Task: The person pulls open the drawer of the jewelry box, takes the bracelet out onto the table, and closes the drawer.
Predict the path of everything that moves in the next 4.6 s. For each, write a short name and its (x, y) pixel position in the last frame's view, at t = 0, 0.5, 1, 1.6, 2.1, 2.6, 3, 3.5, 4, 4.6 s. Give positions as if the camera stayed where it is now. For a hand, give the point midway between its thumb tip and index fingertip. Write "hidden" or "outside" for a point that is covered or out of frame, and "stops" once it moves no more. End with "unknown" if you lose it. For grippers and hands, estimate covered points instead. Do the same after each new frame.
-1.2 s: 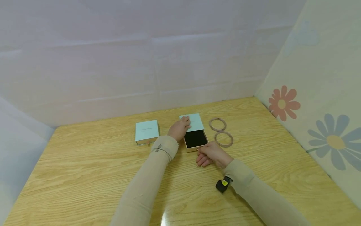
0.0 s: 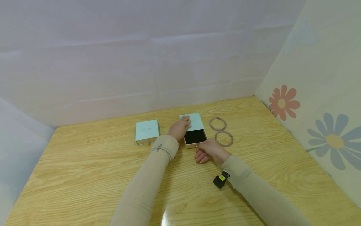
right hand: (200, 150) (199, 149) (199, 148) (199, 147) (199, 147) (198, 145) (198, 145) (198, 144) (197, 143) (197, 141)

